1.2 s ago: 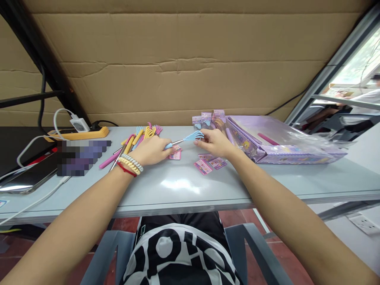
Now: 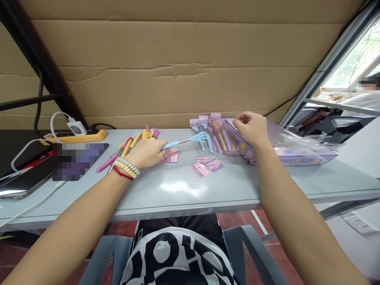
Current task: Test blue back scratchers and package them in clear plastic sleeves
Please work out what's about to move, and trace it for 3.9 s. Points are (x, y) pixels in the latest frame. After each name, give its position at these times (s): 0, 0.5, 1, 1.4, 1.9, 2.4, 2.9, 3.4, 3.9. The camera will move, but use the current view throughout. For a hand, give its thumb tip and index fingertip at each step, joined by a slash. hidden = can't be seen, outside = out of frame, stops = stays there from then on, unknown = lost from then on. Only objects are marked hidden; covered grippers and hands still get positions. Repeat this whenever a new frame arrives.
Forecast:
blue back scratcher: (184, 141) (185, 144) (183, 145) (178, 134) (173, 115) (183, 121) (199, 128) (194, 137) (192, 149)
clear plastic sleeve: hidden hidden hidden (254, 98) (184, 124) (179, 146) (176, 148) (176, 149) (178, 152)
left hand: (169, 148)/(162, 153) (169, 150)/(162, 155) (167, 150)/(161, 154) (163, 144)/(159, 148) (162, 133)/(157, 139) (171, 140)/(166, 144) (186, 157)/(179, 156) (181, 166)/(177, 166) (180, 168)/(179, 167)
right hand: (235, 124)/(234, 124) (255, 141)/(254, 141) (253, 142)/(250, 143) (258, 118)/(253, 113) (198, 137)/(196, 133) (186, 150)/(183, 140) (194, 133)/(191, 139) (196, 150)/(207, 151) (195, 165)/(203, 160)

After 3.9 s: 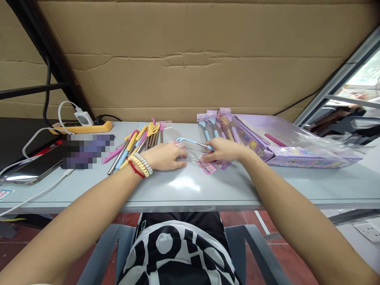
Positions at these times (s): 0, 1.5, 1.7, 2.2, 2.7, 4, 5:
blue back scratcher: (199, 144) (193, 149) (195, 143) (207, 139) (209, 123) (209, 129) (208, 130)
clear plastic sleeve: (184, 146) (184, 143) (185, 145) (189, 141) (173, 108) (138, 106) (147, 116)
left hand: (186, 163)/(184, 162) (187, 162)/(188, 156) (187, 162)/(189, 155) (186, 156)/(193, 144) (180, 140)/(180, 117) (174, 121)/(177, 127) (174, 117)/(176, 125)
right hand: (201, 161)/(210, 157) (200, 170)/(206, 159) (203, 160)/(208, 155) (208, 170)/(217, 153) (198, 137)/(213, 140) (206, 129)/(219, 141) (206, 131)/(212, 144)

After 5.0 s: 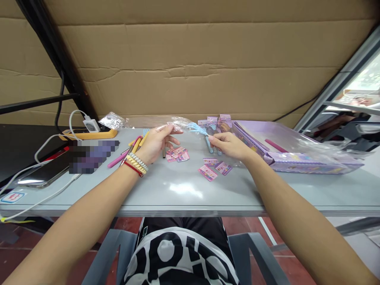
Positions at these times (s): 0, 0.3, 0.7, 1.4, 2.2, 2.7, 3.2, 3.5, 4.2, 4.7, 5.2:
blue back scratcher: (209, 136) (207, 137) (204, 137) (197, 138) (182, 147) (179, 146) (175, 147) (176, 145) (169, 148) stops
clear plastic sleeve: (151, 123) (155, 128) (156, 125) (162, 131) (158, 147) (162, 146) stops
left hand: (176, 124)/(178, 131) (180, 128)/(181, 135) (185, 134)/(184, 143) (191, 153)/(174, 158) (182, 150)/(182, 146) (176, 146)/(176, 143) (178, 146)/(178, 144) (177, 146)/(178, 143) (182, 149)/(184, 147) (184, 150)/(185, 149) (185, 150)/(185, 151)
right hand: (207, 137)/(213, 149) (205, 138)/(213, 149) (201, 151)/(204, 131) (205, 140)/(208, 144) (190, 157)/(190, 139) (203, 144)/(207, 143) (196, 148)/(202, 142) (207, 145)/(202, 142) (199, 155)/(203, 141) (194, 156)/(197, 143) (196, 153)/(197, 150)

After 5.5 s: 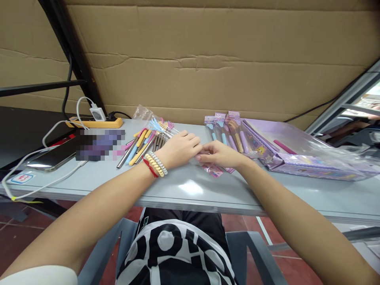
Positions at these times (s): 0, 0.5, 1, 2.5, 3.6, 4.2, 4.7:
blue back scratcher: (173, 138) (189, 116) (182, 114) (191, 117) (195, 120) (196, 125) (203, 125)
clear plastic sleeve: (168, 134) (185, 110) (178, 108) (190, 108) (194, 112) (197, 119) (206, 117)
left hand: (195, 149)/(194, 150) (192, 136)/(192, 119) (199, 131)/(191, 138) (202, 141)/(198, 142) (202, 148)/(202, 138) (203, 152)/(197, 140) (204, 152)/(205, 143)
right hand: (195, 162)/(201, 162) (202, 140)/(205, 148) (196, 146)/(199, 154) (194, 152)/(200, 152) (196, 147)/(204, 149) (195, 148)/(204, 152) (196, 152)/(204, 161)

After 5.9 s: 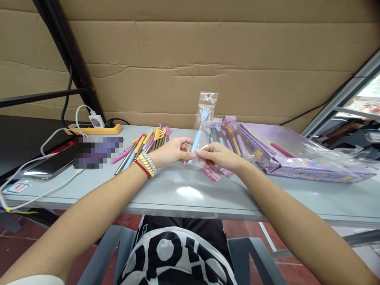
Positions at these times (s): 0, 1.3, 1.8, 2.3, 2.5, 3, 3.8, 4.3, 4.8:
blue back scratcher: (199, 133) (200, 122) (203, 126) (204, 128) (203, 129) (205, 137) (204, 139) (198, 136) (199, 137)
clear plastic sleeve: (201, 128) (210, 111) (213, 117) (213, 121) (212, 122) (211, 133) (210, 138) (207, 135) (206, 135)
purple header card: hidden hidden hidden (214, 162) (213, 151) (234, 126) (241, 127) (245, 125) (240, 126)
left hand: (200, 157)/(195, 148) (180, 145)/(183, 146) (181, 146)/(183, 148) (181, 147)/(183, 149) (184, 147)/(183, 150) (189, 154)/(190, 154) (178, 148)/(184, 149) (173, 142)/(177, 141) (174, 142)/(179, 142)
right hand: (195, 153)/(205, 163) (218, 169)/(212, 162) (217, 169)/(213, 162) (214, 165)/(218, 159) (210, 150)/(220, 153) (231, 130)/(234, 128) (239, 132)/(242, 133) (244, 131)/(249, 130) (235, 131)/(243, 126)

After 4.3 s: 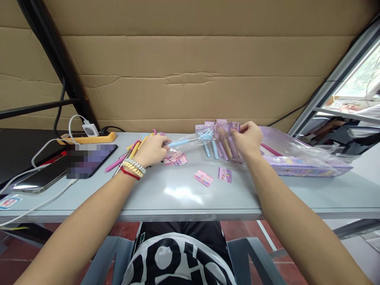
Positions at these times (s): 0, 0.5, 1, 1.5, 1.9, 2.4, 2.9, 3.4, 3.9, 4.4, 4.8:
blue back scratcher: (191, 140) (191, 141) (191, 142) (190, 142) (191, 142) (192, 142) (198, 147) (191, 139) (179, 135) (184, 132) (188, 129)
clear plastic sleeve: (199, 139) (198, 139) (198, 140) (198, 140) (198, 140) (199, 140) (203, 144) (193, 134) (177, 128) (181, 126) (185, 123)
purple header card: (234, 127) (230, 129) (226, 133) (223, 134) (223, 134) (223, 135) (227, 129) (204, 103) (167, 97) (168, 96) (171, 93)
left hand: (167, 147)/(171, 146) (168, 148)/(172, 147) (168, 147)/(172, 145) (168, 147)/(172, 146) (168, 146)/(172, 144) (169, 146)/(173, 144) (178, 162)/(178, 158) (185, 164)/(182, 162) (192, 158)/(185, 155) (195, 159)/(196, 159) (194, 158)/(197, 152)
right hand: (234, 133)/(238, 132) (225, 134)/(233, 129) (225, 133)/(227, 129) (226, 137)/(225, 130) (224, 134)/(227, 130) (223, 130)/(225, 130) (226, 128)/(227, 126) (231, 123)/(241, 116) (189, 165)/(191, 165) (183, 165)/(198, 163) (194, 154)/(200, 160)

